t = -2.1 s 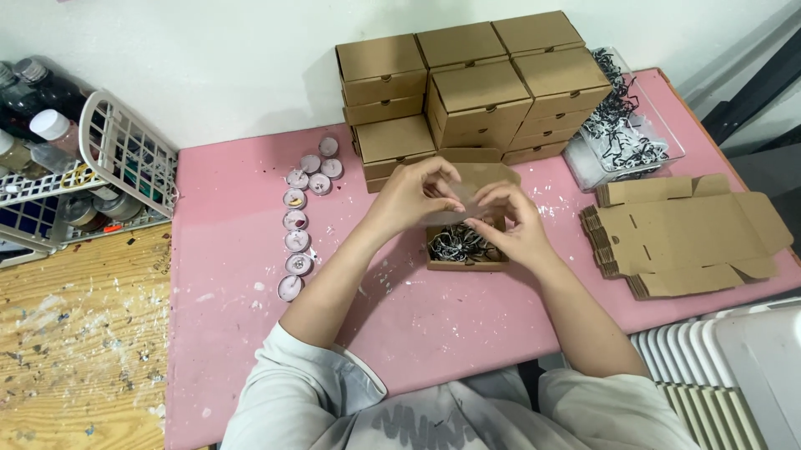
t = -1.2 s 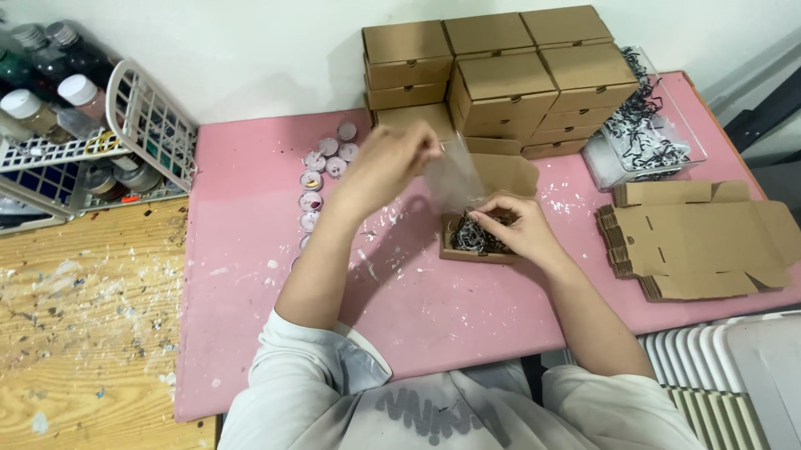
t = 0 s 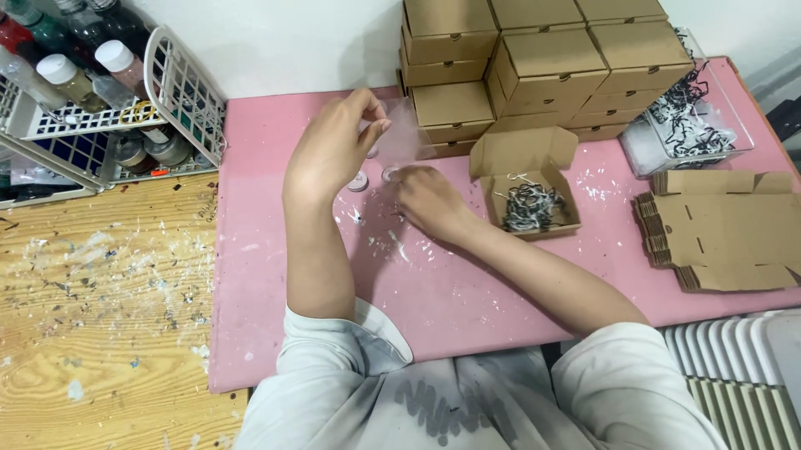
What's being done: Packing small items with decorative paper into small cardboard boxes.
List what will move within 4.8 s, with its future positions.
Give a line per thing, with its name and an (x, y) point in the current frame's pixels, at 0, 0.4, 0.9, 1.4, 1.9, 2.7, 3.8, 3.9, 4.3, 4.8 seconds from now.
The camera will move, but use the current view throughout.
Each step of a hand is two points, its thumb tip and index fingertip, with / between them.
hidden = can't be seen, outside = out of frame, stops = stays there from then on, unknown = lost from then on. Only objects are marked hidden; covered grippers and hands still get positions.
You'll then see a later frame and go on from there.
small brown cardboard box: (531, 200) (531, 200) (531, 200) (531, 200) (531, 200) (533, 212) (528, 209) (527, 208) (522, 196) (513, 195)
small clear plastic bag: (400, 131) (409, 124) (474, 189) (489, 198) (505, 180) (524, 214) (520, 216) (520, 216) (513, 200) hidden
lilac tealight candle: hidden (406, 192) (518, 146) (505, 161) (509, 193) (530, 214) (524, 220) (524, 220) (517, 206) hidden
left hand: (388, 121)/(376, 120) (398, 116)/(386, 112) (464, 181)/(461, 174) (487, 189)/(488, 179) (506, 157)/(502, 154) (506, 260)/(481, 173) (500, 248)/(494, 178) (498, 248)/(491, 179) (502, 230)/(473, 164) (492, 221)/(464, 164)
right hand: (402, 201)/(394, 184) (405, 209)/(414, 181) (521, 171)/(514, 125) (518, 174)/(496, 141) (517, 191)/(511, 175) (531, 211)/(519, 195) (557, 191)/(551, 188) (556, 192)/(560, 182) (552, 198)/(555, 167) (561, 193)/(545, 182)

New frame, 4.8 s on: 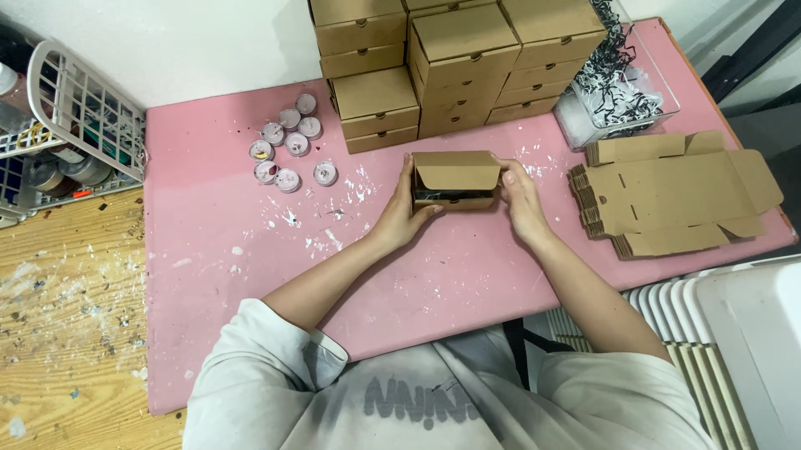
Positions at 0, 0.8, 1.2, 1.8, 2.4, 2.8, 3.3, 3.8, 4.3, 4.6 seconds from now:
small brown cardboard box: (456, 180) (446, 180) (408, 149) (377, 74) (375, 81) stops
small brown cardboard box: (681, 190) (681, 190) (681, 190) (681, 190) (702, 186) (708, 180) (480, 180) (455, 195) (451, 197) (440, 203)
left hand: (440, 208)/(405, 153) (441, 210)/(426, 166) (396, 190)/(379, 125) (382, 112)/(327, 66) (546, 213)/(552, 190) (567, 219)/(590, 199) (425, 239)/(417, 140) (424, 238)/(426, 181) (427, 224)/(424, 174) (426, 229)/(425, 180)
right hand: (506, 173)/(491, 163) (474, 188)/(470, 174) (511, 159)/(513, 136) (550, 39)/(584, 4) (587, 174)/(599, 178) (624, 152)/(631, 156) (445, 249)/(443, 238) (498, 196)/(516, 160) (511, 176)/(504, 160) (462, 245)/(465, 172)

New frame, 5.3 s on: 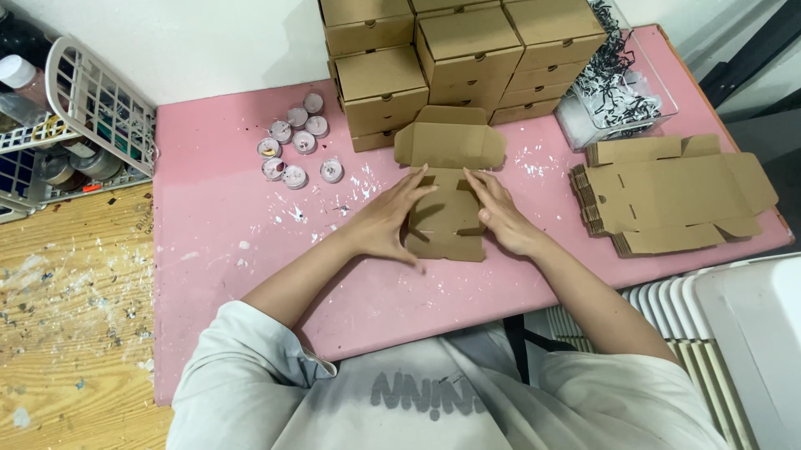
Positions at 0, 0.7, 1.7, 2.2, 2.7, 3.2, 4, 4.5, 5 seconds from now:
small brown cardboard box: (446, 204) (447, 195) (472, 189) stops
bunch of black and white shredded paper: hidden hidden hidden (638, 63) (618, 63) (512, 39) (467, 157) (463, 171) (459, 186)
left hand: (428, 260)/(435, 183) (433, 236)/(421, 225) (463, 213)/(475, 182) (603, 126)/(603, 85) (604, 68)/(603, 50) (487, 41)/(497, 23) (451, 161)/(459, 141) (452, 176)/(439, 139) (393, 187)/(393, 183)
right hand: (478, 211)/(468, 171) (459, 240)/(468, 232) (592, 102)/(609, 69) (666, 69)/(663, 51) (601, 105)/(612, 75) (624, 93)/(638, 71) (483, 180)/(477, 167) (482, 169)/(475, 162) (475, 184)/(468, 174)

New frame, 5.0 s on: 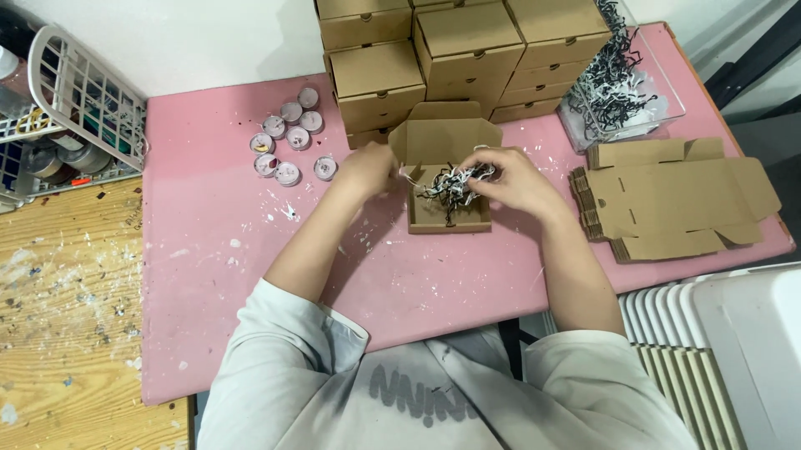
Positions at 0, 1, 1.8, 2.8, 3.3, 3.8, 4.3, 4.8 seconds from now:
small clear plastic bag: hidden hidden hidden hidden hidden (637, 77) (439, 144) (429, 161)
bunch of black and white shredded paper: (453, 186) (448, 200) (468, 198) (474, 201) (473, 204) (471, 208) (432, 221) (432, 221)
left hand: (387, 186)/(387, 181) (424, 184)/(437, 164) (447, 219)/(448, 210) (453, 213)/(458, 190) (453, 213)/(456, 189) (451, 208)/(451, 183) (407, 105)/(430, 144) (431, 137)/(429, 132)
right hand: (468, 185)/(461, 174) (478, 184)/(473, 161) (620, 93)/(613, 88) (586, 129)/(588, 121) (598, 112)/(605, 94) (642, 88)/(644, 91) (451, 166)/(458, 167) (470, 157)/(479, 120)

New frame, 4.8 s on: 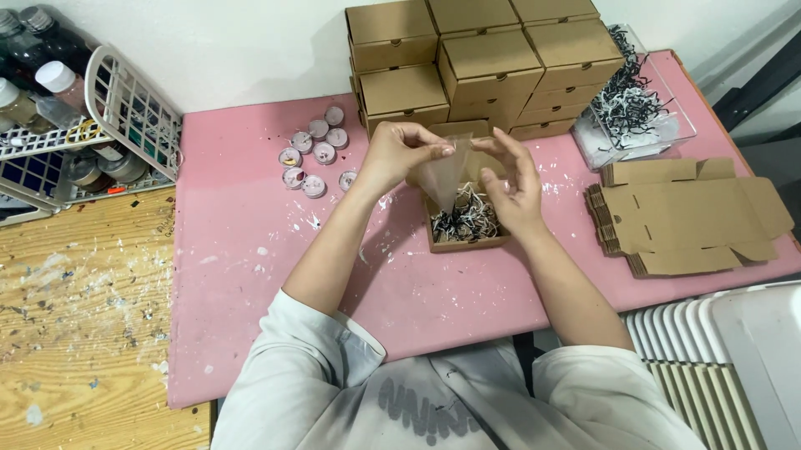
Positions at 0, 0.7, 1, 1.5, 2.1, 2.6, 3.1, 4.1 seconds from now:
small clear plastic bag: (444, 172) (433, 160) (433, 160) (434, 190) (435, 224) (390, 147) (350, 107) (456, 212)
lilac tealight candle: (348, 181) (348, 181) (348, 181) (348, 181) (348, 181) (348, 181) (353, 176) (487, 157)
left hand: (447, 150)/(445, 146) (426, 118)/(422, 127) (426, 118)/(421, 130) (471, 216)/(481, 183) (457, 194)/(455, 185) (382, 128)/(371, 128) (349, 105)/(337, 96) (455, 205)/(461, 197)
right hand: (485, 168)/(494, 134) (451, 201)/(450, 164) (458, 197)/(449, 166) (466, 184)/(462, 175) (480, 177)/(450, 192) (420, 245)/(418, 236) (355, 200)/(369, 168) (500, 174)/(503, 138)

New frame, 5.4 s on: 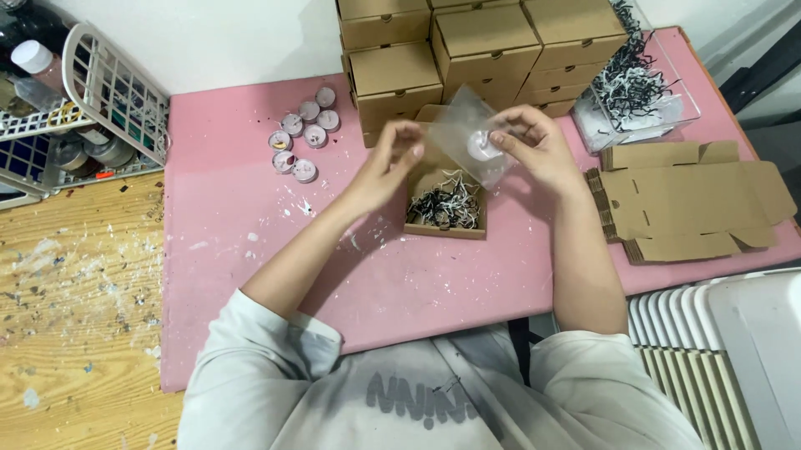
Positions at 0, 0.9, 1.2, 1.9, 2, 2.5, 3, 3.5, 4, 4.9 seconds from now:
small brown cardboard box: (447, 198) (449, 197) (456, 196) (454, 179) (451, 179) (448, 182) (446, 182) (445, 182) (445, 184) (397, 49)
small clear plastic bag: (472, 138) (452, 204) (452, 204) (452, 185) (450, 185) (446, 187) hidden hidden hidden hidden
lilac tealight candle: (484, 144) (459, 207) (459, 207) (457, 190) (454, 189) (450, 186) hidden hidden hidden hidden
bunch of black and white shredded paper: (446, 204) (446, 204) (446, 204) (443, 178) (441, 179) (440, 181) hidden hidden hidden hidden
left hand: (422, 147)/(420, 131) (434, 242)/(422, 168) (441, 239)/(426, 170) (439, 219)/(411, 152) (437, 217)/(410, 155) (437, 214)/(407, 156) (426, 193)/(410, 152) (424, 192)/(410, 161) (434, 217)/(416, 169) (398, 89)/(343, 42)
right hand: (496, 137)/(496, 120) (464, 187)/(477, 163) (491, 186)/(490, 181) (491, 193)/(498, 150) (488, 196)/(493, 152) (471, 192)/(493, 153) (472, 197)/(473, 159) (462, 201)/(464, 168) (456, 219)/(460, 174) (570, 30)/outside

